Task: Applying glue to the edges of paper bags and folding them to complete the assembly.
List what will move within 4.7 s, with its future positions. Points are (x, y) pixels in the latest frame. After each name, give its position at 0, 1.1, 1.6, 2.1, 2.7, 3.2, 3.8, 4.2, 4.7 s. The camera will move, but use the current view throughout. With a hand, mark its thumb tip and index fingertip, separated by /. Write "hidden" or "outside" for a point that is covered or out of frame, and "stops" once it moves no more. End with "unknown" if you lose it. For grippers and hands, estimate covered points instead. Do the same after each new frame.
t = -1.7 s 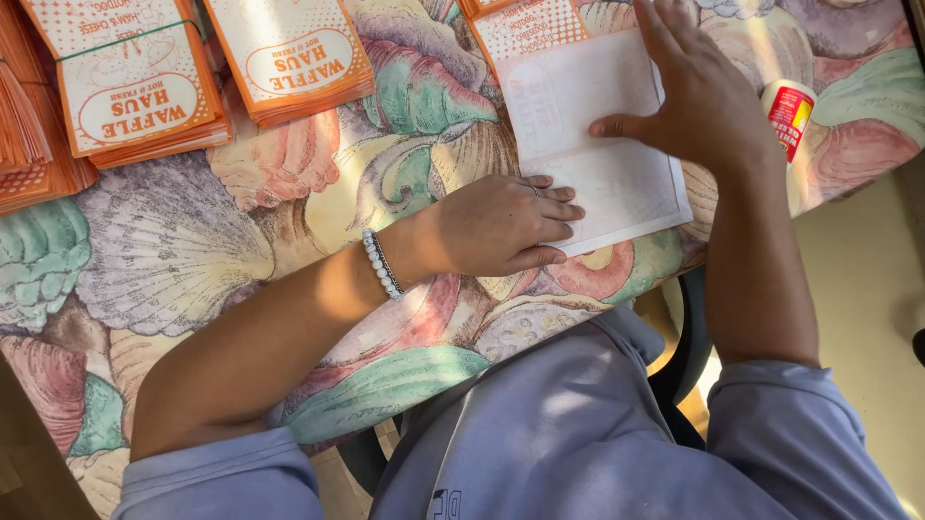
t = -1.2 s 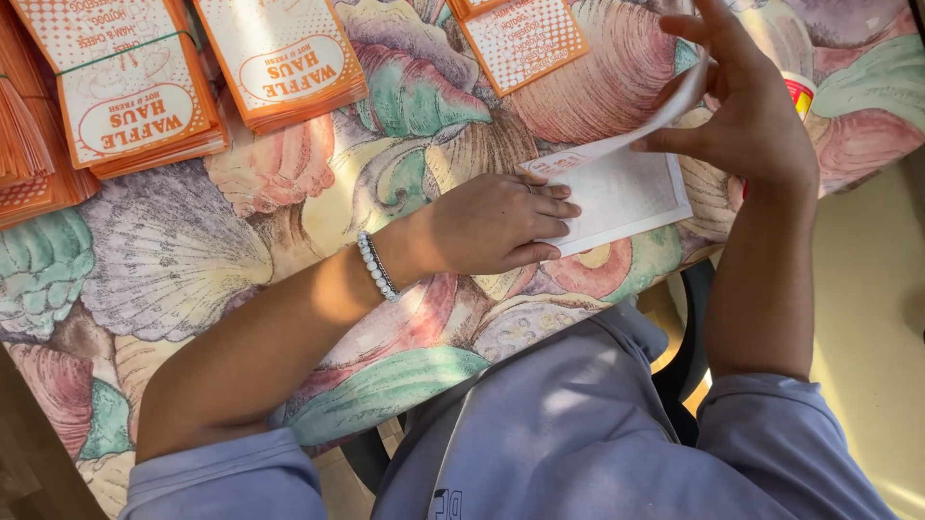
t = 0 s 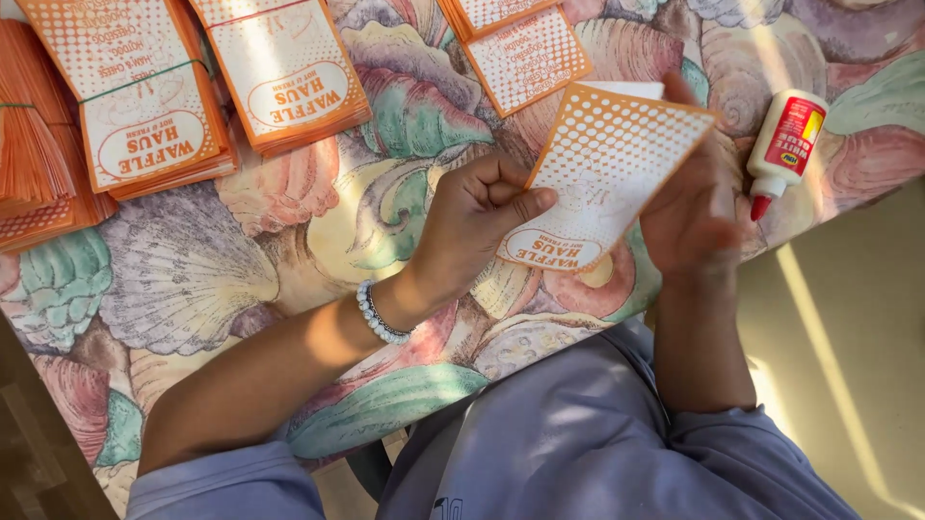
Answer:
orange and white paper bag: (604, 176) (605, 222) (575, 220) (561, 205) (596, 189) (601, 187) (611, 216) stops
left hand: (553, 199)/(530, 201) (569, 181)/(572, 169) (557, 177)/(548, 175) (533, 169)/(526, 67) (522, 129)/(515, 129) (523, 135)/(515, 132) (546, 283)/(564, 215) (545, 286)/(561, 214) (545, 288)/(548, 219)
right hand: (731, 243)/(673, 82) (684, 194)/(830, 125) (581, 174)/(595, 170) (610, 233)/(660, 123) (687, 176)/(822, 106) (704, 164)/(841, 104) (652, 161)/(657, 134) (601, 204)/(578, 182) (675, 164)/(652, 153)

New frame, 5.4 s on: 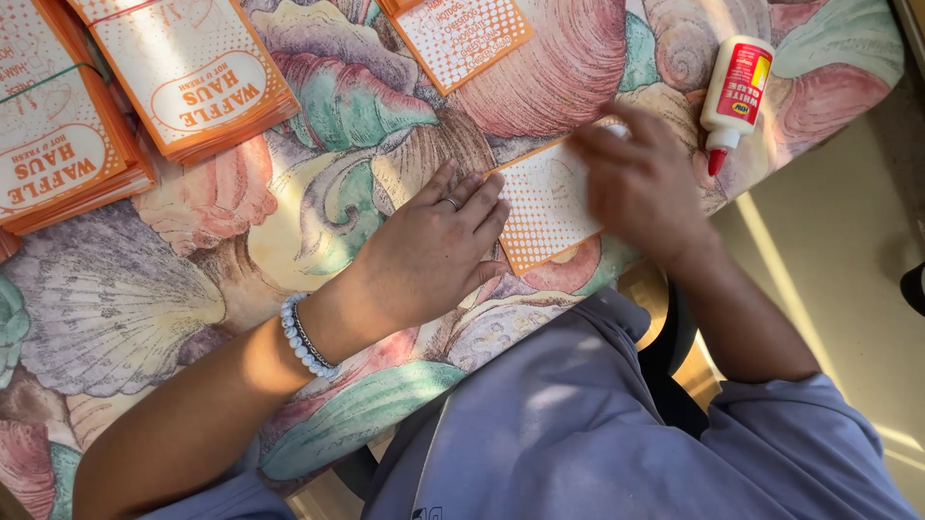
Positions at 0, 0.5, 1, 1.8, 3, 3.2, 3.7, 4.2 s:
orange and white paper bag: (564, 195) (618, 232) (770, 76) outside (907, 10) stops
orange and white paper bag: (461, 33) (461, 33) (461, 33) (466, 22) (538, 72) (555, 97) (628, 74) (611, 68)
left hand: (508, 267)/(508, 205) (564, 329)/(577, 256) (553, 318)/(571, 258) (453, 91)/(461, 92) (551, 134)/(539, 138) (576, 193)/(571, 191) (578, 190)/(606, 148) (511, 124)/(546, 24)
right hand: (598, 153)/(569, 142) (636, 248)/(693, 186) (836, 59)/(831, 38) (814, 5)/outside (613, 143)/(619, 92) (597, 151)/(618, 93) (588, 188)/(640, 140) (640, 140)/(695, 69)

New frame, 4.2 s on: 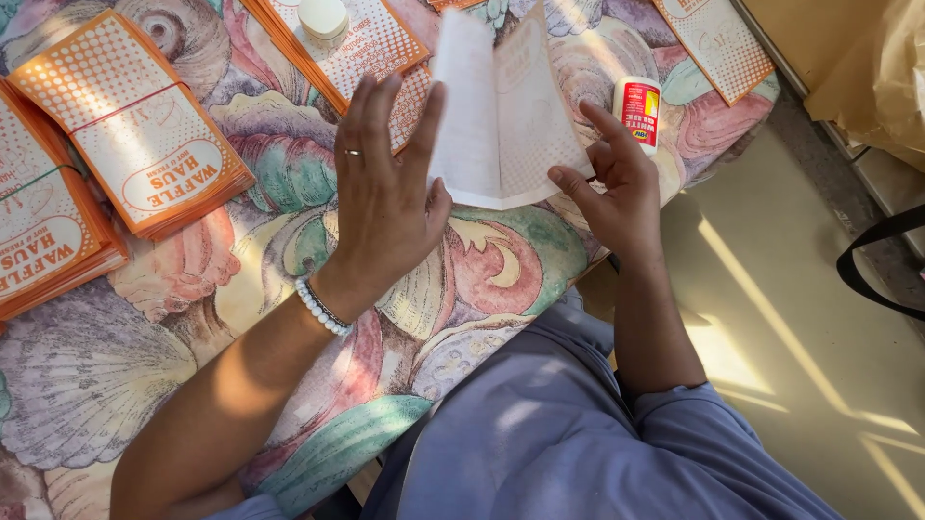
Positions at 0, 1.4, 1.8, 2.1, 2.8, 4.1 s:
orange and white paper bag: (500, 116) (489, 171) (484, 141) (484, 149) (483, 161) (472, 154)
white glue bottle with red tip: (637, 118) (767, 107) (685, 183) (779, 185) (550, 228) (601, 194)
left hand: (436, 169)/(436, 90) (479, 254)/(517, 173) (479, 254)/(509, 162) (490, 199)/(518, 153) (464, 260)/(511, 169) (461, 257)/(511, 169)
right hand: (552, 170)/(582, 107) (743, 120)/(750, 81) (634, 192)/(666, 174) (771, 164)/(828, 170) (509, 237)/(533, 221) (571, 188)/(645, 192)

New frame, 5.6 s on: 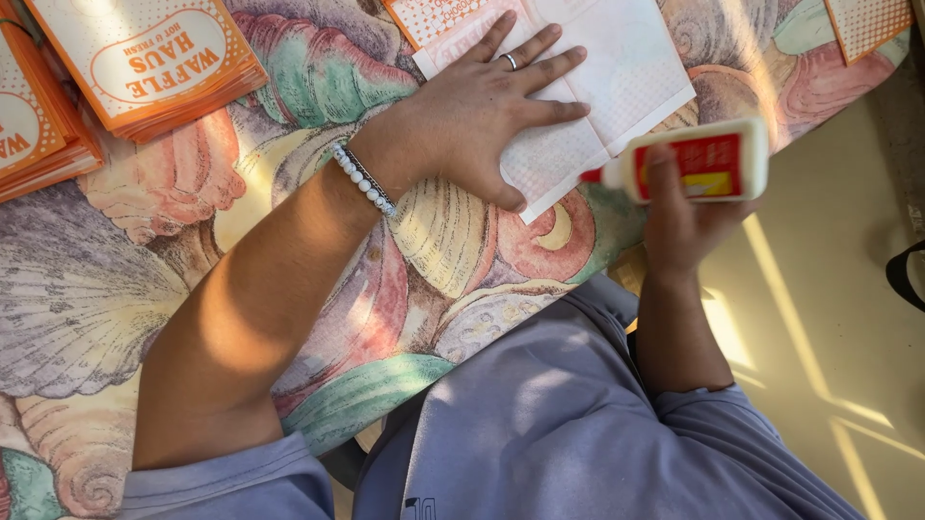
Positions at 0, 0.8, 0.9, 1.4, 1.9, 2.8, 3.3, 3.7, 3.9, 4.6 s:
orange and white paper bag: (558, 87) (561, 102) (551, 123) (559, 73) (548, 96) (543, 111) (550, 111) (551, 115) (555, 118) (563, 129)
white glue bottle with red tip: (685, 163) (811, 150) (824, 153) (816, 154) (803, 154) (641, 232) (661, 217) (689, 200) (632, 234) (737, 175)
left hand: (509, 211)/(588, 109) (562, 232)/(600, 109) (578, 209)/(588, 119) (612, 162)/(613, 83) (598, 146)/(604, 73) (543, 225)/(564, 163) (540, 222)/(565, 152) stops
right hand: (662, 146)/(692, 161) (800, 122)/(788, 140) (819, 128)/(796, 153) (813, 134)/(805, 143) (782, 139)/(812, 138) (600, 224)/(624, 206) (622, 198)/(653, 190) (656, 178)/(695, 155) (596, 225)/(625, 206) (709, 160)/(774, 174)

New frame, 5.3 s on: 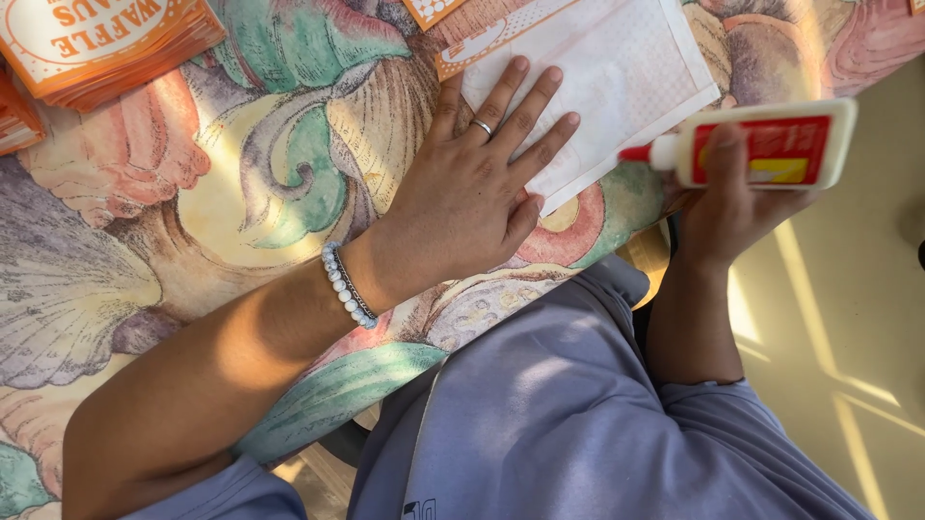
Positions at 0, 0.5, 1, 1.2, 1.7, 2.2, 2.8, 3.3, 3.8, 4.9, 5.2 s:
orange and white paper bag: (581, 84) (577, 76) (558, 52) (565, 47) (568, 50) (572, 80) (569, 79) (558, 257) (554, 262) (595, 190) (592, 192)
white glue bottle with red tip: (754, 147) (789, 144) (880, 103) (898, 75) (887, 21) outside stops
left hand: (541, 198)/(577, 116) (547, 196)/(584, 115) (550, 197)/(586, 113) (553, 199)/(584, 115) (571, 229)/(593, 178) (566, 231)/(591, 176) (558, 239)/(569, 200) (540, 118)/(540, 195) (549, 198)/(546, 181) (544, 131)/(539, 107) (545, 133)/(540, 111)
right hand: (733, 126)/(796, 131) (758, 122)/(816, 139) (841, 65)/(837, 103) (856, 53)/(866, 63) outside (623, 30)/outside (630, 20)/outside (594, 164)/(587, 161) (612, 173)/(582, 58) (660, 94)/outside (668, 98)/outside

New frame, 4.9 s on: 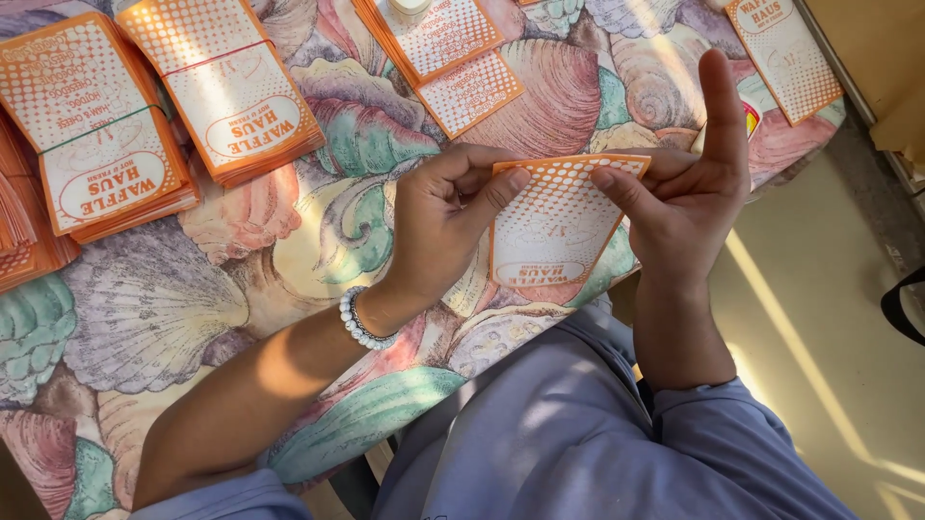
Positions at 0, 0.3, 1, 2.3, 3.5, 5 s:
orange and white paper bag: (561, 220) (560, 222) (552, 214) (547, 214) (569, 203) (568, 198)
left hand: (522, 177)/(519, 166) (523, 180)/(520, 169) (509, 168)/(510, 160) (515, 166)/(509, 177) (499, 218)/(524, 192) (511, 250)/(531, 204)
right hand: (597, 162)/(715, 70) (602, 164)/(724, 72) (611, 156)/(719, 62) (589, 227)/(619, 128) (598, 147)/(590, 124) (642, 156)/(627, 155)

